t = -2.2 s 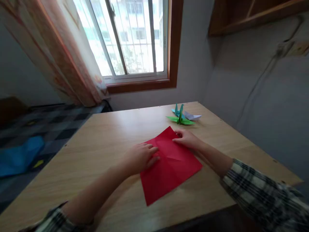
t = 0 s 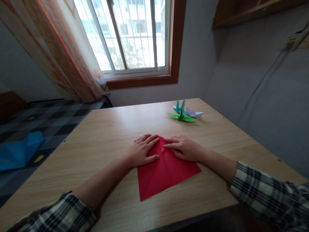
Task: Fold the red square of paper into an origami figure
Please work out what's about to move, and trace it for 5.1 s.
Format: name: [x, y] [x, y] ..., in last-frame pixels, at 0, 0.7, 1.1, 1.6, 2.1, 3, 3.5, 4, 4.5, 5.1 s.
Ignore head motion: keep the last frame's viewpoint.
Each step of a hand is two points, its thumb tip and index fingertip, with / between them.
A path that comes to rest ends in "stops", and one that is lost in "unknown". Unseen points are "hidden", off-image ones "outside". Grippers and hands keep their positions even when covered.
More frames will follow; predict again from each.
red origami paper: [165, 164] [165, 163] [164, 163] [164, 163] [164, 163] [162, 161] [162, 157] stops
left hand: [159, 157]/[159, 138] [159, 157]/[159, 141] [160, 149]/[162, 142] [164, 150]/[160, 141] [164, 150]/[162, 139] [156, 141]/[154, 131] [146, 139]/[142, 133] [146, 138]/[145, 131] [142, 134]/[143, 129] [156, 141]/[157, 141]
right hand: [173, 150]/[163, 148] [172, 152]/[163, 149] [171, 153]/[164, 148] [171, 156]/[163, 148] [186, 155]/[177, 149] [167, 146]/[161, 146] [168, 146]/[162, 144] [167, 145]/[163, 144] [167, 146]/[162, 145] [165, 144]/[163, 145]

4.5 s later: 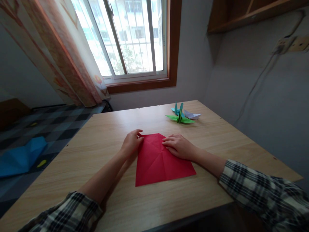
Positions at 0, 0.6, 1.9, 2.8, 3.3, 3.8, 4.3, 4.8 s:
left hand: [142, 137]/[144, 132] [156, 143]/[157, 143] [160, 149]/[162, 142] [160, 150]/[161, 141] [160, 150]/[161, 140] [160, 151]/[160, 138] [160, 151]/[158, 133] [160, 151]/[159, 136]

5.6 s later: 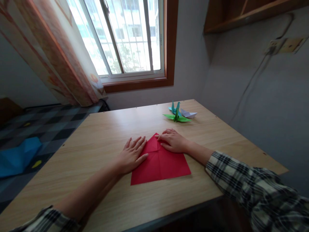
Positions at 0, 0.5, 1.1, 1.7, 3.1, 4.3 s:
left hand: [147, 155]/[147, 140] [136, 167]/[139, 150] [153, 144]/[156, 140] [158, 146]/[158, 138] [158, 147]/[156, 135] [158, 146]/[159, 137]
right hand: [161, 144]/[158, 142] [161, 144]/[158, 142] [161, 145]/[158, 142] [166, 144]/[171, 138] [170, 152]/[163, 147] [169, 156]/[163, 150]

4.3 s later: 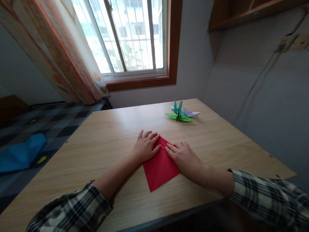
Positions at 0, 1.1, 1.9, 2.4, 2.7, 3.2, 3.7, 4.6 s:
red origami paper: [162, 162] [167, 163] [166, 161] [166, 151] [167, 137] [165, 134] [161, 133] [162, 134]
left hand: [160, 145]/[160, 136] [169, 152]/[160, 136] [169, 152]/[160, 136] [156, 138]/[151, 139] [148, 144]/[150, 142] [148, 149]/[153, 148] [154, 149]/[152, 149] [151, 147]/[155, 148]
right hand: [171, 155]/[165, 149] [164, 146]/[158, 140] [198, 166]/[186, 158] [189, 159]/[182, 159] [163, 164]/[155, 151] [166, 152]/[160, 152] [162, 141]/[166, 143] [162, 137]/[166, 136]

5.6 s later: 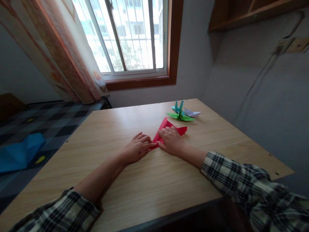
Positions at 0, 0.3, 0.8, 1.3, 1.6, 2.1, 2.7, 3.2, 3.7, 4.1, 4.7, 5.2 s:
red origami paper: [166, 127] [167, 129] [167, 133] [166, 134] [164, 135] [159, 138] [159, 138] [169, 129] [165, 133] [161, 140] [164, 141] [171, 136]
left hand: [149, 149]/[158, 146] [149, 149]/[158, 146] [149, 149]/[157, 146] [147, 148]/[157, 149] [152, 150]/[155, 149] [151, 141]/[152, 141] [155, 142]/[158, 141] [151, 143]/[157, 140] [148, 143]/[157, 140] [150, 144]/[158, 141] [153, 144]/[156, 145] [153, 148]/[153, 149]
right hand: [159, 141]/[160, 136] [159, 141]/[162, 141] [182, 132]/[183, 133] [167, 150]/[162, 146] [165, 147]/[166, 146] [160, 136]/[159, 138] [158, 133]/[159, 132] [157, 144]/[156, 133] [167, 129]/[167, 123] [161, 140]/[158, 138] [163, 142]/[164, 144] [167, 146]/[164, 146]

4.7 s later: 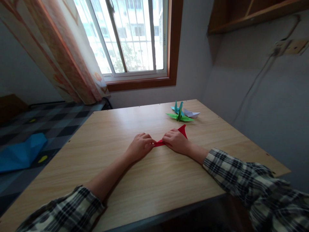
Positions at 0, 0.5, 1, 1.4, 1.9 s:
red origami paper: [164, 140] [170, 136] [170, 137] [173, 136] [171, 139]
left hand: [153, 143]/[156, 145] [153, 148]/[154, 149] [148, 156]/[151, 153] [166, 156]/[165, 144] [166, 158]/[165, 146]
right hand: [163, 142]/[164, 143] [166, 145]/[164, 146] [169, 148]/[163, 146] [168, 152]/[162, 145] [172, 153]/[171, 140]

